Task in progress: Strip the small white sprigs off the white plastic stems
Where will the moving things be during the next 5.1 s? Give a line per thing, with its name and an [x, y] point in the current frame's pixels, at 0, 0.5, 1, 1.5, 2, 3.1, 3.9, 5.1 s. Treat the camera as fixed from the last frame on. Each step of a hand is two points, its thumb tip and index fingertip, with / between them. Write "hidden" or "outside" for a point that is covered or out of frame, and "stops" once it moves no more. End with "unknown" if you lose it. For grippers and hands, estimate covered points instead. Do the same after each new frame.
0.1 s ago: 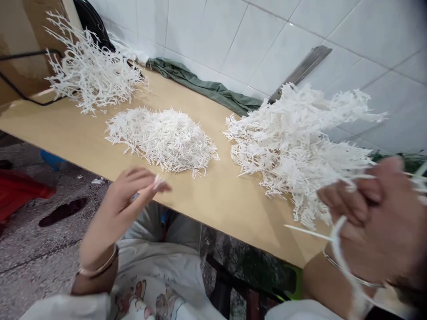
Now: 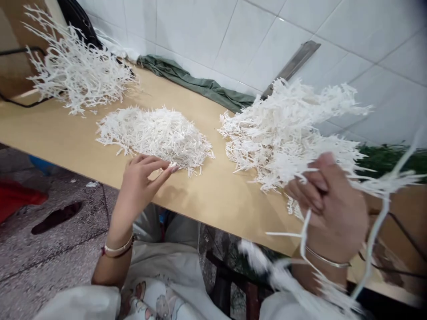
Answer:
left hand: [172, 169]/[172, 171] [178, 171]/[173, 164] [209, 205]/[213, 187] [218, 226]/[230, 235] [215, 224]/[230, 215] [202, 197]/[214, 185] [205, 206]/[200, 219] [175, 283]/[134, 302]
right hand: [321, 153]/[324, 191] [270, 147]/[281, 181] [231, 150]/[235, 181] [268, 159]/[240, 161] [329, 175]/[246, 169] [212, 180]/[219, 198] [223, 188]/[234, 168] [192, 310]/[236, 283]

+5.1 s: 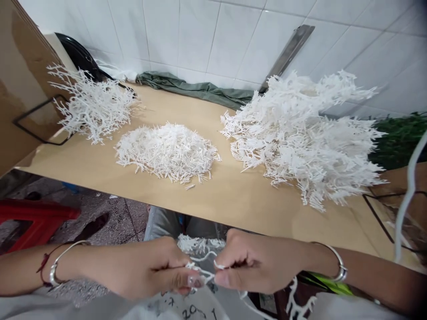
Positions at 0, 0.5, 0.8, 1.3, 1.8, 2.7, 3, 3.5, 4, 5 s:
left hand: [203, 275]/[175, 290] [170, 159]/[159, 171] [194, 140]/[202, 128] [208, 175]/[202, 187] unknown
right hand: [217, 292]/[250, 272] [249, 178]/[267, 198] [229, 164]/[241, 185] [209, 167]/[225, 183] [250, 163]/[266, 185] [210, 162]/[227, 187] [207, 159]/[221, 181] [193, 214]/[219, 227] [226, 202]/[244, 220] [199, 187]/[203, 201]

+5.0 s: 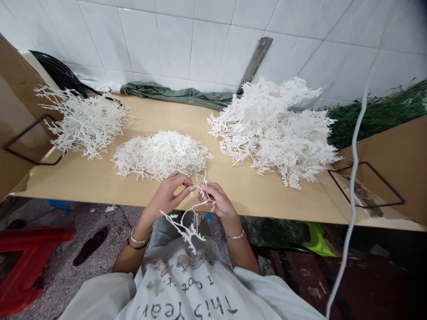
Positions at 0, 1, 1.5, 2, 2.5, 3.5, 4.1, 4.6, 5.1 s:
left hand: [194, 189]/[191, 191] [183, 165]/[180, 158] [159, 184]/[191, 186] [214, 222]/[217, 202] [228, 221]/[235, 226] [226, 215]/[221, 222] unknown
right hand: [200, 186]/[205, 198] [214, 172]/[214, 185] [217, 170]/[214, 181] [230, 176]/[221, 184] [279, 190]/[283, 170] [265, 192]/[266, 196] [218, 206]/[213, 202] [215, 209]/[207, 213] [204, 211]/[217, 219]

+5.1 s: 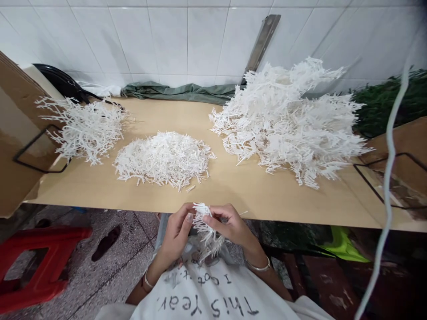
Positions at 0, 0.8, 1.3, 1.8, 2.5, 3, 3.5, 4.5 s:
left hand: [194, 214]/[201, 214] [198, 228]/[186, 244] [205, 226]/[204, 198] [202, 246]/[185, 246] [181, 242]/[167, 244] [188, 210]/[184, 232] [196, 222]/[190, 235] [190, 144]/[188, 157]
right hand: [203, 218]/[218, 226] [207, 224]/[216, 235] [204, 205]/[214, 224] [205, 242]/[229, 243] [212, 221]/[233, 241] [196, 226]/[191, 207] [204, 231]/[210, 235] [207, 157]/[213, 162]

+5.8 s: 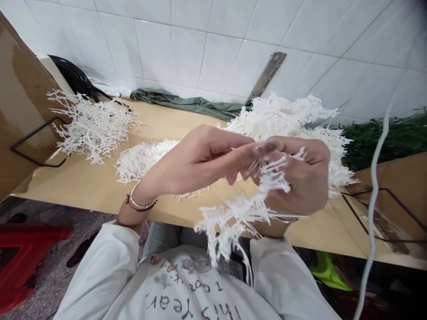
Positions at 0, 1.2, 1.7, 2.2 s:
left hand: [270, 145]/[239, 180] [254, 167]/[193, 181] [272, 208]/[198, 207] [219, 157]/[200, 166]
right hand: [260, 152]/[259, 177] [229, 159]/[240, 183] [303, 217]/[270, 221] unknown

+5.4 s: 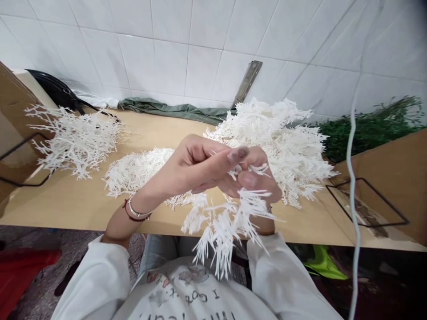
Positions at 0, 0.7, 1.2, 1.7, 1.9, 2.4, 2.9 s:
small white sprig: [235, 171] [182, 144] hidden hidden hidden hidden hidden
left hand: [244, 150]/[214, 182] [209, 115]/[202, 168] [179, 139]/[170, 147] [171, 151]/[170, 144] [184, 142]/[179, 140] [212, 129]/[207, 145] [223, 145]/[201, 165]

